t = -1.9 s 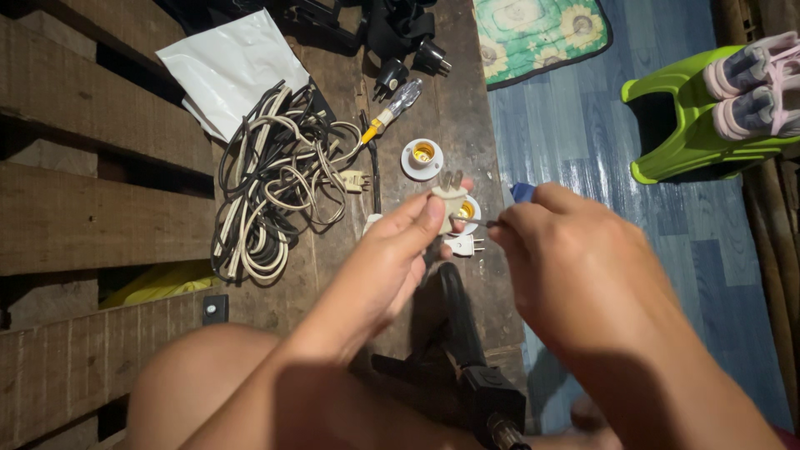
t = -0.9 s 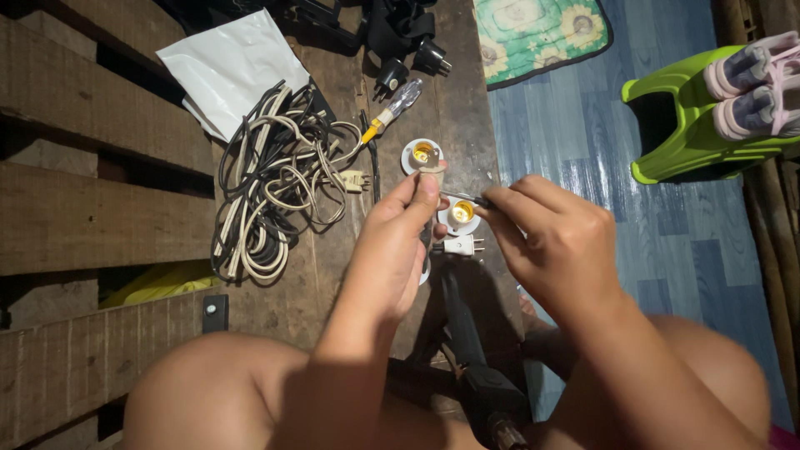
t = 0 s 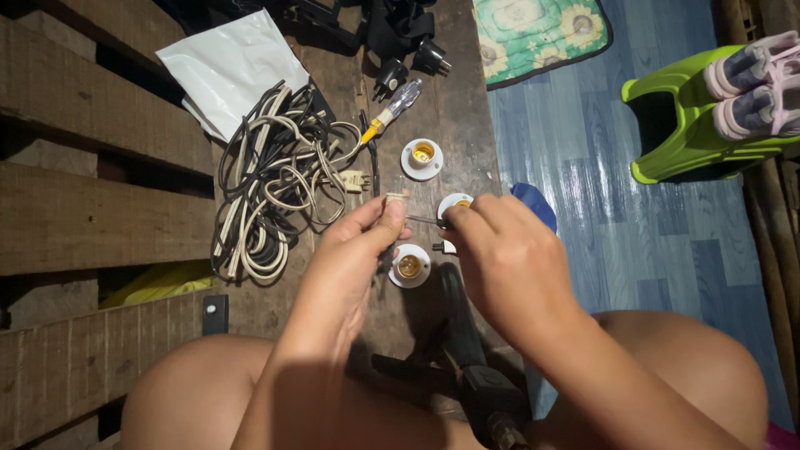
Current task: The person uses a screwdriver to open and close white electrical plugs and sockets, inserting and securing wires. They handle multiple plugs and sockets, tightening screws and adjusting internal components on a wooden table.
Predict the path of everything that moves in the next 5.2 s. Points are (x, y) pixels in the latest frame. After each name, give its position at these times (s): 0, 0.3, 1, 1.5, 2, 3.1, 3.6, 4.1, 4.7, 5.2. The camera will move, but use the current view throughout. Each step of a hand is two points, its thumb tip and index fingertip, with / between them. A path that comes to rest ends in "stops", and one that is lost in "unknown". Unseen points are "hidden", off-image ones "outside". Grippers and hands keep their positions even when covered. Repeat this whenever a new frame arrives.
beige plug with short black cord: (396, 202) (411, 194) (426, 200) (427, 189) (419, 201) (423, 203) (417, 202) (369, 191) (363, 143) (359, 111)
black-handled screwdriver: (441, 222) (468, 233) (483, 224) (472, 227) (470, 241) (493, 223) (490, 211) (483, 191) (415, 215) (424, 244)
left hand: (399, 205)/(411, 200) (410, 206)/(420, 183) (418, 199)/(437, 194) (428, 214)/(429, 177) (417, 220)/(421, 192) (418, 197)/(439, 198) (411, 196)/(431, 201) (369, 185)/(376, 180) (394, 127)/(381, 126) (376, 104)/(353, 107)
right hand: (451, 235)/(450, 215) (475, 248)/(461, 216) (491, 238)/(484, 233) (491, 229)/(468, 251) (471, 258)/(469, 234) (485, 238)/(491, 219) (488, 223)/(478, 205) (482, 204)/(482, 192) (421, 219)/(413, 204) (453, 169)/(445, 164)

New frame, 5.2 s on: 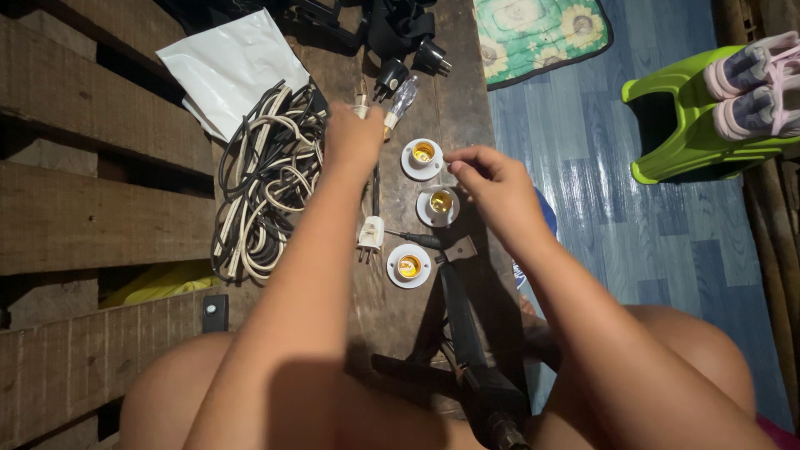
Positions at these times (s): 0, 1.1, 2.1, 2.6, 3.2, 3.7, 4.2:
beige plug with short black cord: (360, 110) (362, 290) (408, 213) (411, 186) hidden hidden hidden
clear and yellow screwdriver handle: (395, 110) (535, 123) (380, 160) stops
metal screwdriver shaft: hidden (421, 231) (467, 202) (456, 207) (450, 220) (440, 218) (419, 225)
left hand: (376, 103)/(354, 106) (389, 287)/(375, 306) (407, 169)/(437, 202) (392, 141)/(450, 160) (414, 158)/(448, 175) (417, 161)/(442, 191) (395, 181)/(406, 218)
right hand: (454, 168)/(445, 163) (516, 125)/(504, 129) (507, 222)/(507, 211) (490, 229)/(493, 215) (479, 239)/(463, 260) (470, 243)/(460, 226) (456, 245)/(449, 231)

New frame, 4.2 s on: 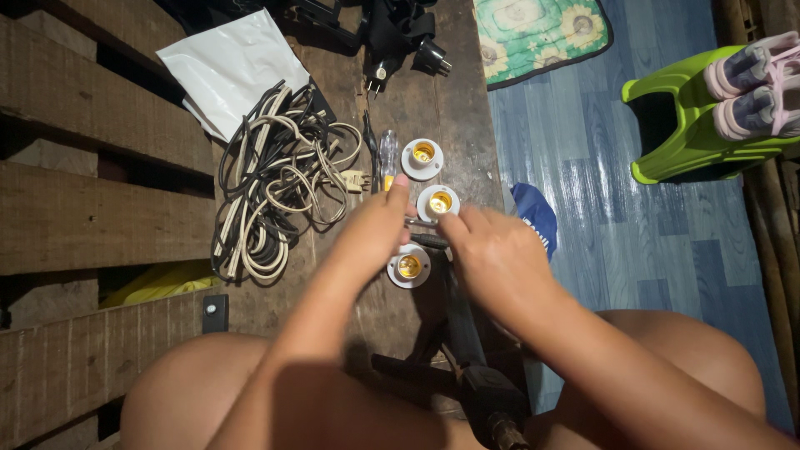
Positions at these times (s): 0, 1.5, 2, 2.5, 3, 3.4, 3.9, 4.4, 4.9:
metal screwdriver shaft: (424, 224) hidden hidden hidden hidden (446, 193) (466, 186) (468, 190) (466, 193)
left hand: (399, 180)/(410, 217) (435, 167)/(428, 216) (441, 159)/(439, 204) (472, 142)/(473, 162) (447, 159)/(433, 201) (428, 143)/(444, 186) (434, 141)/(460, 168) (426, 156)/(449, 176) (427, 159)/(444, 170)
right hand: (461, 243)/(454, 229) (456, 231)/(463, 226) (453, 217)/(459, 223) (477, 197)/(489, 236) (452, 213)/(474, 219) (461, 207)/(461, 199) (480, 192)/(481, 188) (485, 199)/(496, 195) (488, 205)/(499, 201)

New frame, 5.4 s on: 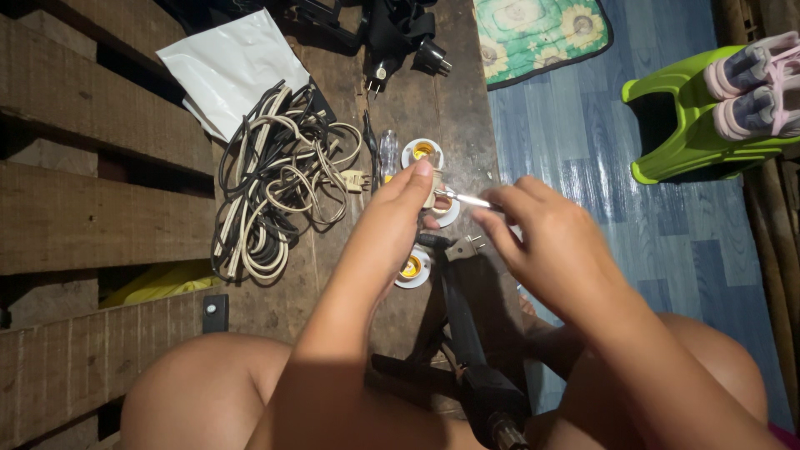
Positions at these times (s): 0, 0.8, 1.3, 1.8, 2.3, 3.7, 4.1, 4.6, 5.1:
beige plug with short black cord: (432, 188) (440, 180) (431, 187) (429, 187) (428, 187) (405, 209) (414, 208) (437, 203) (406, 208)
metal screwdriver shaft: (471, 200) (474, 195) (474, 202) (472, 199) (497, 186) (427, 209) stops
left hand: (425, 167)/(442, 169) (437, 183)/(438, 161) (427, 191)/(427, 169) (423, 191)/(426, 182) (416, 190)/(420, 188) (397, 210)/(401, 213) (409, 205)/(409, 207) (433, 211)/(425, 197) (395, 209)/(402, 200)
right hand: (482, 219)/(491, 205) (496, 203)/(499, 195) (488, 216)/(502, 206) (481, 212)/(483, 199) (482, 203)/(487, 207) (445, 211)/(443, 199) (427, 215)/(427, 210) (456, 191)/(433, 199) (458, 195)/(456, 190)

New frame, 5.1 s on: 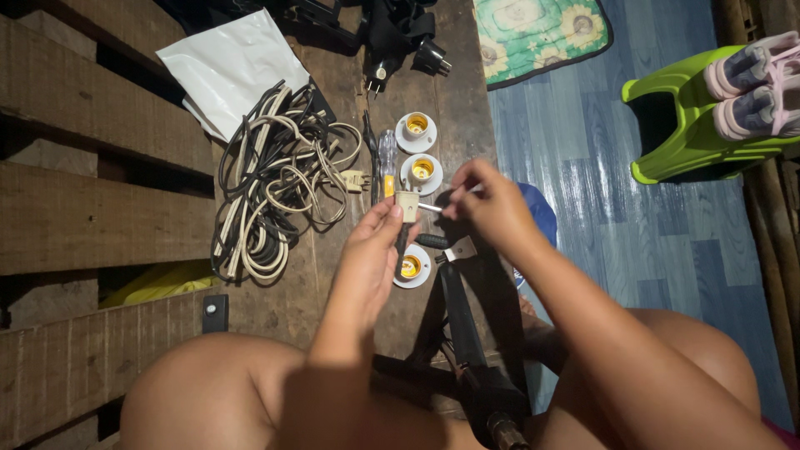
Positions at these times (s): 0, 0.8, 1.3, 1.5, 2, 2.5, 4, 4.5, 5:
beige plug with short black cord: (406, 206) (388, 210) (429, 196) (432, 193) (437, 192) (444, 194) (441, 211) (423, 196) (432, 190)
left hand: (395, 208)/(402, 199) (382, 216)/(382, 197) (432, 207)/(417, 173) (435, 208)/(422, 176) (434, 209)/(430, 186) (433, 197)/(437, 188) (432, 201)/(441, 195) (409, 184)/(415, 173) (431, 199)/(428, 174)
right hand: (458, 194)/(457, 188) (455, 204)/(458, 196) (465, 176)/(443, 178) (464, 176)/(435, 176) (442, 200)/(436, 185) (439, 207)/(444, 191) (440, 228)/(440, 193) (439, 221)/(433, 204) (442, 220)/(443, 184)

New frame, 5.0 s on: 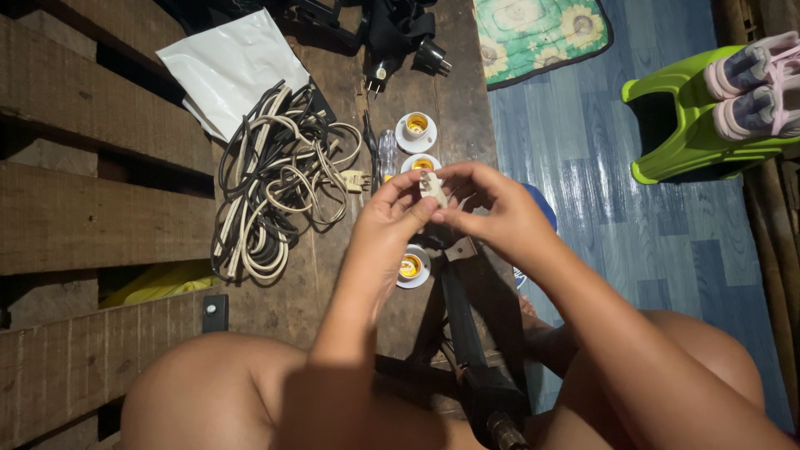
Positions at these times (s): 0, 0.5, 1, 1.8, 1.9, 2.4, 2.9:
beige plug with short black cord: (432, 190) (438, 187) (443, 191) (391, 195) (372, 196) (358, 206) (394, 206)
metal screwdriver shaft: hidden hidden (454, 214) (454, 214) (454, 214) (454, 214) (425, 208)
left hand: (431, 199)/(428, 174) (435, 196)/(430, 172) (448, 203)/(439, 173) (376, 190)/(388, 182) (360, 195)/(370, 187) (338, 202)/(354, 196) (373, 200)/(388, 192)
right hand: (442, 220)/(443, 183) (441, 210)/(439, 186) (456, 195)/(453, 191) (465, 191)/(464, 182) (461, 208)/(470, 212) (432, 222)/(440, 213) (447, 223)/(443, 208)

